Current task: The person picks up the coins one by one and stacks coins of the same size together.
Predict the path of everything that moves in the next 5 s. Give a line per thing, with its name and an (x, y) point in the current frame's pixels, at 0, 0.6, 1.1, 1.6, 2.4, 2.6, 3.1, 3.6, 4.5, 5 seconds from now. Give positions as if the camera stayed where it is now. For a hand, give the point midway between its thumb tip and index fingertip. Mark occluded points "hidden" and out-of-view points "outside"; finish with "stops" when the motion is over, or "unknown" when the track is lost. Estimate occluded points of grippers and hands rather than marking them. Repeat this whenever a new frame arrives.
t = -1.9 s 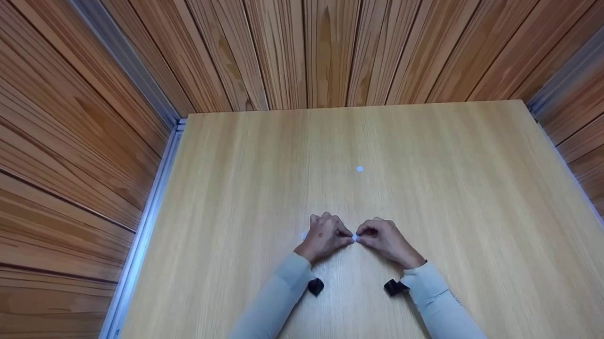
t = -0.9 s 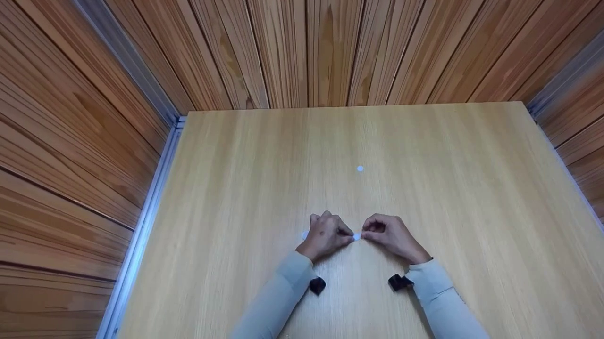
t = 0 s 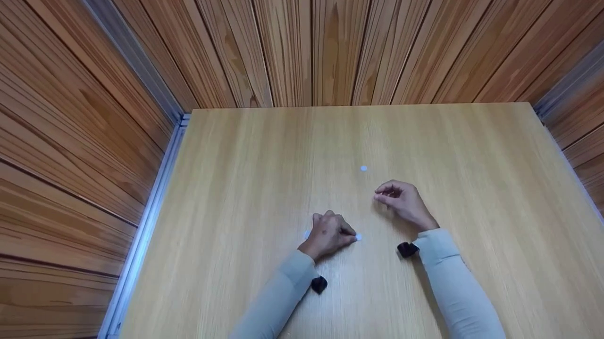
small silver coin: (364, 169) (364, 169) (364, 169) (364, 169) (363, 168) (363, 168) (365, 169) (369, 170) (375, 174) (376, 180)
right hand: (381, 196) (382, 176) (375, 171) (370, 169) (368, 169) (367, 169) (369, 170) (374, 168) (380, 171) (383, 176)

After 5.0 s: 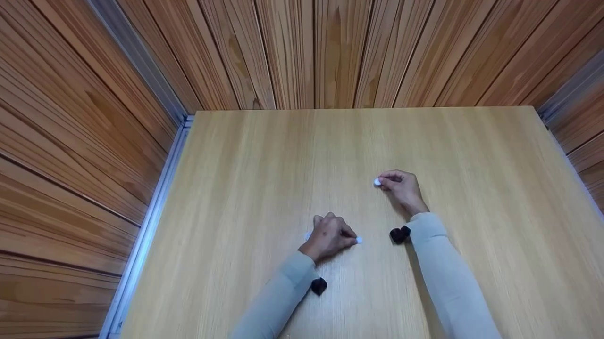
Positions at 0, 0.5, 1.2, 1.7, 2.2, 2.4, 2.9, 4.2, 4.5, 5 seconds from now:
small silver coin: (377, 183) (379, 189) (379, 199) (376, 210) (373, 218) (372, 221) (368, 227) (363, 236) stops
right hand: (384, 179) (385, 186) (386, 196) (382, 207) (379, 216) (377, 219) (374, 225) (368, 233) stops

